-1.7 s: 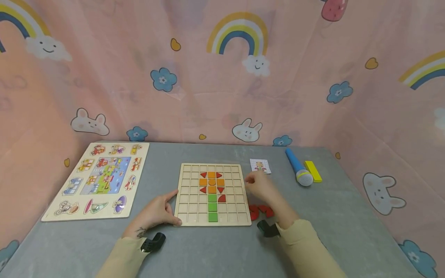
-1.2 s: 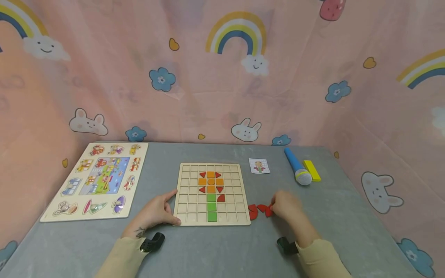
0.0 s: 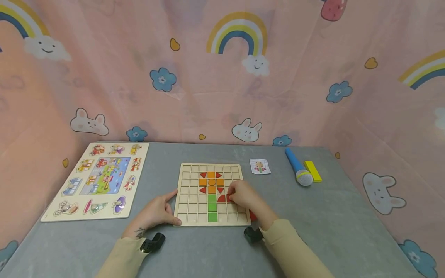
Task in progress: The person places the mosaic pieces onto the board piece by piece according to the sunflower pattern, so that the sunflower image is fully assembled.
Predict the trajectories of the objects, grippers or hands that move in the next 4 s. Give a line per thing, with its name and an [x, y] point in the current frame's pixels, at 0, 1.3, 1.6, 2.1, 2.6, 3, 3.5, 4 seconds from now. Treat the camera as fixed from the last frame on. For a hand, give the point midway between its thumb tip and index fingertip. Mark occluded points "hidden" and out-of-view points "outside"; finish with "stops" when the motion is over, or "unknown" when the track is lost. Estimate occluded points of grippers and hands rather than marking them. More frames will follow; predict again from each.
red quarter-circle mosaic piece: hidden [268, 210] [260, 207] [224, 205] stops
red quarter-circle mosaic piece: [263, 208] [263, 208] [263, 208] [263, 208] [263, 208] [263, 208] [261, 207] [255, 197]
right hand: [235, 196] [274, 215] [262, 202] [231, 204] [227, 205] [229, 203] [266, 202] [259, 199]

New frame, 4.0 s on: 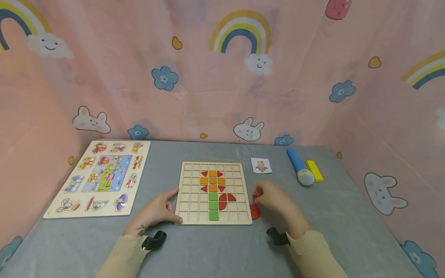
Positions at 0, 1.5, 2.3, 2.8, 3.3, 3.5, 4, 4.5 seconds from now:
red quarter-circle mosaic piece: [256, 196] [203, 197] stops
red quarter-circle mosaic piece: [254, 208] [254, 208] [247, 187] [195, 196] stops
right hand: [260, 198] [238, 187] [248, 191] [202, 195] [200, 195] [206, 189] [258, 200] [264, 217]

